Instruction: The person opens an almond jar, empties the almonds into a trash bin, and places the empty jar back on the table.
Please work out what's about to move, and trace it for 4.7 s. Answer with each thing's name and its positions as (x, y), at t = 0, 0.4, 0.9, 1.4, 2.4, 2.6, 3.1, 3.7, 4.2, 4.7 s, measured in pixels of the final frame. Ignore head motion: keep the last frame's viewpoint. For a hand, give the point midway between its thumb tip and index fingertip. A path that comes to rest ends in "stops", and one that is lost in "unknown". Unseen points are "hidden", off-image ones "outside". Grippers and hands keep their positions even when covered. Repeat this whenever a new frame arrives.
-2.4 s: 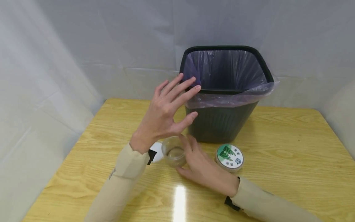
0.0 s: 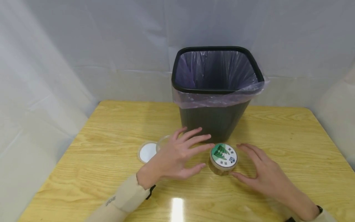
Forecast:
almond jar with green and white lid: (223, 159) (223, 159) (223, 159) (225, 159) (223, 158) (223, 157) (229, 158) (233, 159) (237, 162) (236, 164)
left hand: (204, 153) (212, 156) (223, 159) (227, 159) (227, 155) (224, 152) (223, 146) (221, 144) (226, 156) (223, 164)
right hand: (229, 159) (235, 157) (238, 159) (240, 161) (239, 160) (238, 160) (235, 160) (230, 160) (227, 162) (227, 162)

